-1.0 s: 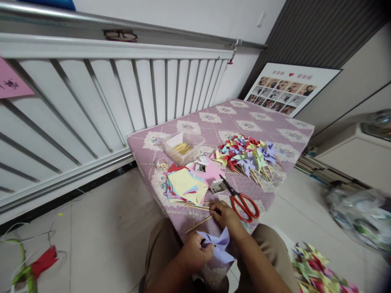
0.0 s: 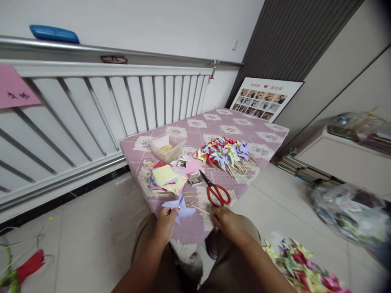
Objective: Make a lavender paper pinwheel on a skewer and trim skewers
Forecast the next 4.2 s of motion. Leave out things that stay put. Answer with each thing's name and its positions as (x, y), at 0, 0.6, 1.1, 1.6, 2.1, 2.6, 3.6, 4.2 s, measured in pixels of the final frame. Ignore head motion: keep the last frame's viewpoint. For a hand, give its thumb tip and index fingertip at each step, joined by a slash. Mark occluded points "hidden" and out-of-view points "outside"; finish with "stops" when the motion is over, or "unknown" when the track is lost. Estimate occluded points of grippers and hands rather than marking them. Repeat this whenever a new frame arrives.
lavender paper pinwheel: (179, 208) (177, 202) (187, 223) (191, 231) (190, 234) (186, 236) (182, 235) (181, 234)
wooden skewer: (201, 209) (194, 210) (201, 221) (203, 233) (200, 236) (195, 238) (192, 239) (191, 240)
left hand: (179, 205)/(178, 204) (178, 202)/(175, 201) (188, 223)/(185, 221) (194, 233)/(192, 235) (195, 235)/(192, 237) (192, 238)/(182, 237) (188, 235)/(180, 237) (185, 232)/(179, 237)
right hand: (214, 215)/(214, 219) (198, 210)/(197, 213) (204, 225)/(205, 233) (206, 238)/(206, 248) (203, 240)/(204, 251) (197, 243)/(201, 252) (193, 242)/(198, 252) (194, 246)/(196, 255)

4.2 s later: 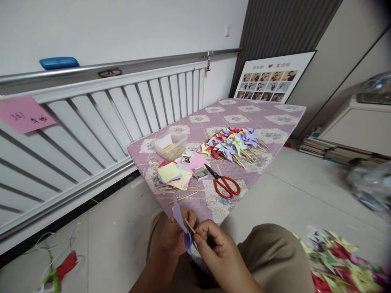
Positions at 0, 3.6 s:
lavender paper pinwheel: (181, 224) (255, 141)
wooden skewer: (192, 229) (256, 154)
right hand: (194, 234)/(198, 242) (260, 156)/(257, 159)

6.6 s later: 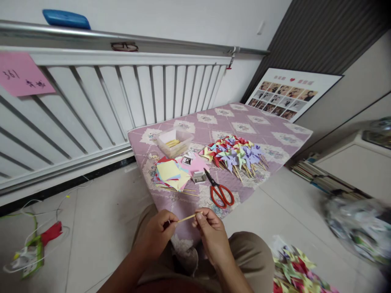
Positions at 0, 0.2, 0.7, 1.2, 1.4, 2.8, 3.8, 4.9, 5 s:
wooden skewer: (186, 218) (191, 214) (192, 213) (191, 215) (186, 217) (192, 218) (184, 214) (172, 223) (172, 225)
left hand: (174, 223)/(176, 225) (172, 221)/(173, 221) (172, 218)/(170, 216) (171, 215)/(168, 215) (173, 210)/(172, 203) unknown
right hand: (197, 212)/(195, 212) (212, 209)/(209, 208) (213, 209)/(212, 207) (208, 218)/(208, 222) (204, 226)/(206, 236) (213, 226)/(212, 233) (201, 226)/(201, 237) (209, 200)/(208, 199) (216, 193)/(214, 192)

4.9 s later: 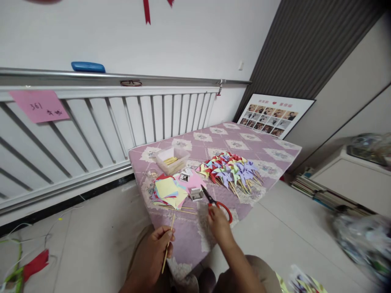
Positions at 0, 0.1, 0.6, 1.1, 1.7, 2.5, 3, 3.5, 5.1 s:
wooden skewer: (169, 242) (169, 245) (171, 240) (176, 242) (175, 245) (170, 246) (172, 244) (172, 244) (183, 210)
red-handled scissors: (215, 204) (212, 205) (220, 223) (207, 269) (197, 264) (196, 260) (196, 259) (196, 258) hidden
left hand: (173, 230)/(174, 236) (173, 231)/(174, 238) (176, 231)/(176, 238) (181, 235)/(181, 240) (183, 241)/(183, 244) (182, 239)/(181, 241) (182, 239)/(181, 241) (182, 239)/(181, 241) (183, 218)/(186, 217)
right hand: (205, 217)/(204, 217) (212, 210)/(210, 209) (219, 225)/(221, 229) (203, 280)/(195, 267) (190, 267)/(190, 270) (186, 257)/(192, 268) (187, 256)/(193, 268) (188, 256)/(196, 269) unknown

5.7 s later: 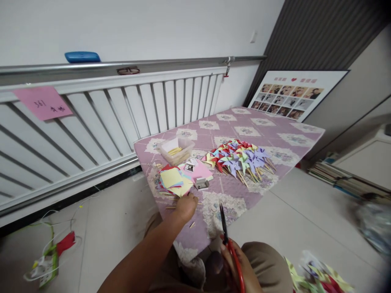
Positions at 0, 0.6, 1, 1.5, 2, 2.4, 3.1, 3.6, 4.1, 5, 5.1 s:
red-handled scissors: (229, 243) (227, 242) (213, 222) (221, 206) (243, 210) (240, 221) (224, 231) (219, 234) (211, 239) (206, 246) (205, 247)
wooden skewer: hidden (191, 202) (184, 237) (192, 229) (205, 217) (199, 216) (193, 222) (191, 224) (188, 228) (178, 223) (180, 222)
left hand: (191, 202)/(195, 201) (188, 205)/(191, 205) (188, 224)/(189, 225) (193, 229)/(194, 231) (182, 227)/(182, 227) (175, 214)/(175, 215) (176, 218)/(175, 216) (177, 214)/(176, 214) (176, 208)/(175, 210) (183, 215)/(183, 219) (185, 216)/(184, 221)
right hand: (220, 242)/(219, 243) (218, 244)/(217, 243) (202, 222)/(205, 210) (208, 203)/(214, 196) (228, 202)/(237, 198) (224, 215)/(234, 208) (212, 228)/(218, 219) (207, 233)/(210, 225) (198, 242)/(202, 232) (200, 251)/(195, 236) (199, 252)/(192, 237)

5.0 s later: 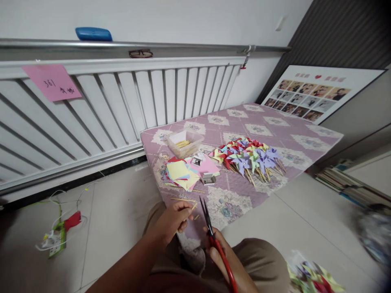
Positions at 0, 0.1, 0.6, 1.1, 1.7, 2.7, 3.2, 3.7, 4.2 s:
red-handled scissors: (214, 241) (213, 242) (206, 241) (206, 237) (206, 235) (223, 251) (225, 250) (227, 249) (226, 234)
wooden skewer: (187, 216) (188, 215) (181, 225) (180, 224) (180, 223) (199, 189) hidden hidden hidden
wooden skewer: hidden hidden hidden hidden hidden hidden hidden (213, 185) (203, 217)
left hand: (193, 209)/(191, 213) (194, 210)/(192, 214) (192, 218)/(192, 219) (193, 217)/(192, 218) (193, 216)/(192, 218) (197, 194)/(201, 194) (199, 191)/(201, 189) (209, 189)/(210, 189) (199, 187)/(192, 186)
right hand: (209, 245)/(203, 230) (208, 247)/(200, 231) (200, 242)/(197, 242) (197, 233)/(201, 243) (199, 231)/(202, 241) (220, 251)/(213, 258) unknown

